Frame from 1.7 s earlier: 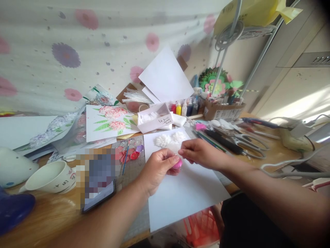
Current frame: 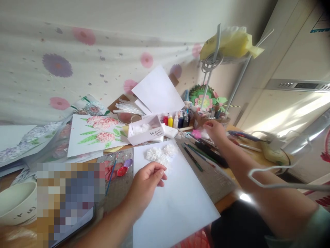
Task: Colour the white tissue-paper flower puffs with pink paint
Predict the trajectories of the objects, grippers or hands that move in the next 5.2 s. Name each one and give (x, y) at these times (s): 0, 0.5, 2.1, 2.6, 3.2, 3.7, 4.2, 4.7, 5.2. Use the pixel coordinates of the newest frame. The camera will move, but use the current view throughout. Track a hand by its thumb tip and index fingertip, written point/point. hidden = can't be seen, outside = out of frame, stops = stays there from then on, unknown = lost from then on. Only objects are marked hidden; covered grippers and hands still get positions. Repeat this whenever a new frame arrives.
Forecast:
pink clay lump: (177, 154) (158, 174) hidden hidden hidden (165, 176) (171, 176) (169, 175) hidden
left hand: (163, 170)/(165, 172) (139, 156)/(157, 153) (146, 159)/(161, 157) unknown
right hand: (201, 128)/(201, 126) (159, 179)/(148, 158) outside/(100, 213) outside/(93, 218) (138, 206)/(132, 162) (162, 185)/(156, 167) (170, 189)/(162, 169) (168, 188)/(161, 168) (169, 178)/(161, 171)

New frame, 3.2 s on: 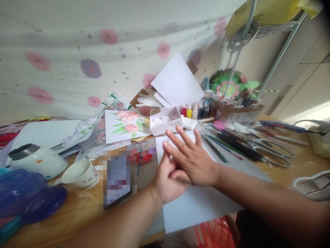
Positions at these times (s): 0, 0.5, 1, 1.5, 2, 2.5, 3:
left hand: (172, 146)/(188, 142) (176, 143)/(186, 143) (199, 164)/(197, 156) (196, 160)/(195, 154) (195, 159)/(192, 155) (195, 159)/(192, 156) (193, 158)/(189, 155)
right hand: (168, 183)/(160, 146) (188, 169)/(181, 153) (197, 172)/(187, 153) (195, 170)/(187, 153) (195, 162)/(187, 155) (196, 162)/(190, 159) (195, 161)/(191, 160)

